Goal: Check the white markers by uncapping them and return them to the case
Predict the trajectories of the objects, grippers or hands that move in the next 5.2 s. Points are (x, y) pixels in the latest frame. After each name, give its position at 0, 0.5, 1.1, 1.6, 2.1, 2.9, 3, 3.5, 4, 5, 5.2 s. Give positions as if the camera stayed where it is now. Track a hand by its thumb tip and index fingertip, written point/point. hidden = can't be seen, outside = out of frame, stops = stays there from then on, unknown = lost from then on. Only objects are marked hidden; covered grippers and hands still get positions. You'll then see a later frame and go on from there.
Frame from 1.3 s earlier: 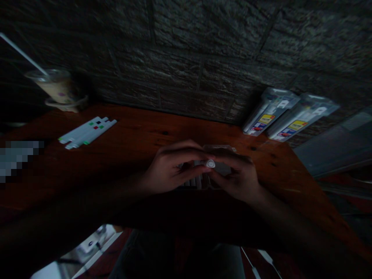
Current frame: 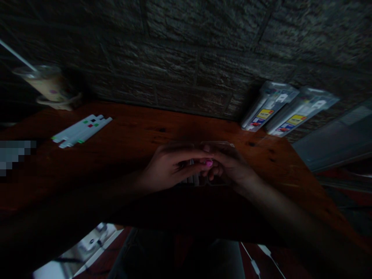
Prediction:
white marker with pink end: (208, 162) (208, 159) (204, 152) (201, 155) (201, 159) (201, 166) stops
white marker with green end: hidden hidden hidden hidden hidden hidden hidden hidden (118, 131) (208, 129) (209, 130)
left hand: (206, 169)/(212, 158) (200, 161)/(210, 151) (206, 197)/(209, 189) (205, 187)/(202, 184) (205, 186)/(201, 185) (202, 171)/(203, 167) (198, 163)/(199, 162) unknown
right hand: (203, 149)/(200, 153) (208, 145)/(207, 147) unknown

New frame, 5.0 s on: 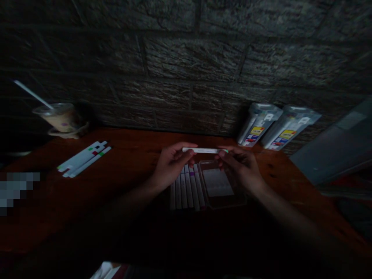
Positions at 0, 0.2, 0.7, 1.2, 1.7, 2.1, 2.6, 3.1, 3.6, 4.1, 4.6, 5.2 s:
white marker with green end: (205, 150) (205, 151) (210, 150) (210, 153) (210, 155) (211, 154) (212, 152) (211, 152) (212, 151) (212, 154) (213, 151) (213, 151)
left hand: (197, 150)/(198, 147) (197, 151)/(199, 148) (196, 151)/(205, 145) (200, 158)/(208, 147) (197, 151)/(206, 151) (199, 156)/(205, 150) (200, 156)/(205, 148) (197, 151)/(204, 149) (201, 158)/(207, 147) (198, 152)/(206, 151) (200, 154)/(203, 149) (200, 157)/(202, 148)
right hand: (219, 152)/(217, 148) (220, 152)/(218, 150) (226, 148)/(224, 148) (225, 150)/(225, 150) (226, 149)/(226, 148) (226, 149)/(226, 149) (228, 147)/(229, 149) stops

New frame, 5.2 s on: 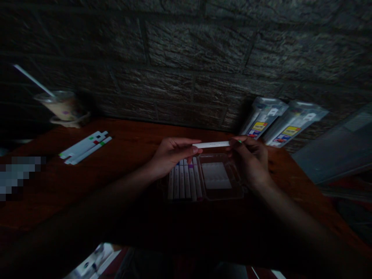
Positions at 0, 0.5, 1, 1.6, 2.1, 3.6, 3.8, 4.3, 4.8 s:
white marker with green end: (213, 144) (212, 147) (211, 144) (210, 144) (210, 146) (206, 152) (204, 149) (204, 145) (204, 144)
left hand: (199, 149)/(201, 141) (198, 146)/(198, 145) (196, 144)/(201, 140) (198, 147)/(198, 140) (197, 143)/(197, 145) (200, 145)/(201, 148) (195, 141)/(198, 144) (189, 136)/(193, 139) (188, 135)/(192, 138)
right hand: (231, 140)/(231, 141) (227, 147)/(226, 146) (228, 141)/(228, 143) (226, 142)/(227, 146) (225, 143)/(227, 145) (212, 155)/(212, 155) (214, 153)/(214, 153) (220, 150)/(217, 145) (219, 154)/(216, 143)

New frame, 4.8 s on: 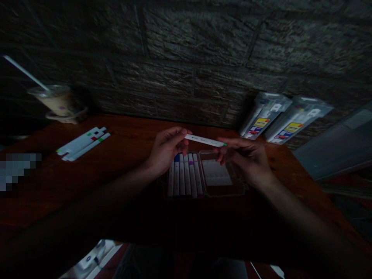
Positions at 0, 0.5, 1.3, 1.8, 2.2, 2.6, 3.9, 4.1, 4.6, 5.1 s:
white marker with green end: (205, 140) (209, 137) (213, 139) (212, 140) (212, 141) (211, 142) (212, 153) (212, 150) (206, 142) (205, 140)
left hand: (189, 131)/(193, 134) (192, 135)/(201, 132) (196, 138)/(205, 133) (197, 139)/(202, 136) (198, 140)/(202, 137) (199, 141)/(201, 138) (207, 154)/(205, 152) (204, 150)/(204, 147) (196, 138)/(196, 137) (194, 136)/(194, 135)
right hand: (220, 150)/(218, 139) (230, 137)/(227, 135) (231, 137)/(231, 138) (229, 138)/(230, 139) (228, 139)/(229, 139) (227, 142)/(227, 140) (210, 157)/(212, 154) (213, 154)/(213, 151) (216, 151)/(216, 144) (221, 145)/(216, 140)

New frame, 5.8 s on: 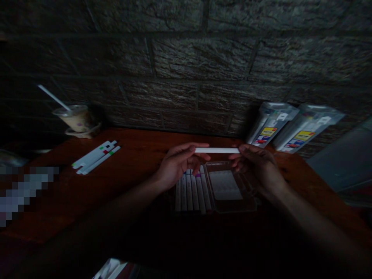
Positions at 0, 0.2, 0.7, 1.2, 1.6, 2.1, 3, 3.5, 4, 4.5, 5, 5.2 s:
white marker with green end: (217, 150) (218, 151) (220, 151) (218, 154) (220, 155) (221, 152) (220, 161) (216, 170) (218, 168) (212, 161) (209, 154) (210, 154)
left hand: (197, 148)/(209, 146) (198, 150)/(211, 146) (203, 152)/(212, 146) (202, 152)/(208, 152) (206, 155)/(210, 153) (206, 155)/(211, 148) (208, 159)/(210, 157) (214, 169)/(218, 170) (215, 170)/(216, 167) (206, 156)/(208, 157) (199, 150)/(200, 150) (198, 149)/(200, 149)
right hand: (238, 148)/(236, 150) (238, 148)/(237, 150) (238, 146)/(239, 151) (238, 148)/(236, 154) (238, 149)/(236, 153) (239, 149)/(239, 151) (225, 160)/(225, 162) (215, 174)/(215, 171) (215, 172)/(215, 167) (220, 166)/(219, 161) (227, 159)/(224, 154) (229, 158)/(225, 154)

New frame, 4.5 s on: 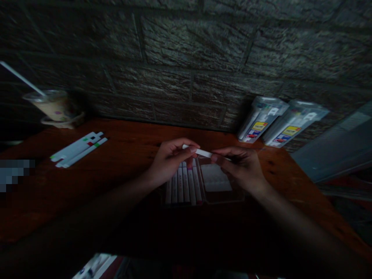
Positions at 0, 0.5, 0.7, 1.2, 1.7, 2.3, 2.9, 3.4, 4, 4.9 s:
white marker with green end: (204, 153) (201, 146) (202, 146) (205, 143) (210, 142) (209, 143) (211, 155) (213, 159) (205, 148) (207, 147)
left hand: (198, 148)/(201, 149) (191, 141)/(192, 142) (191, 141)/(192, 141) (188, 138)/(197, 139) (192, 141)/(203, 137) (193, 140)/(197, 139) (204, 156)/(202, 153) (205, 160)/(209, 159) (195, 144)/(197, 149) (192, 143)/(196, 145)
right hand: (211, 158)/(211, 153) (219, 151)/(217, 146) (221, 149)/(217, 146) (227, 142)/(224, 144) (228, 139)/(228, 144) (226, 139)/(226, 145) (209, 158)/(213, 158) (208, 160)/(212, 159) (217, 150)/(217, 149) (223, 146)/(222, 148)

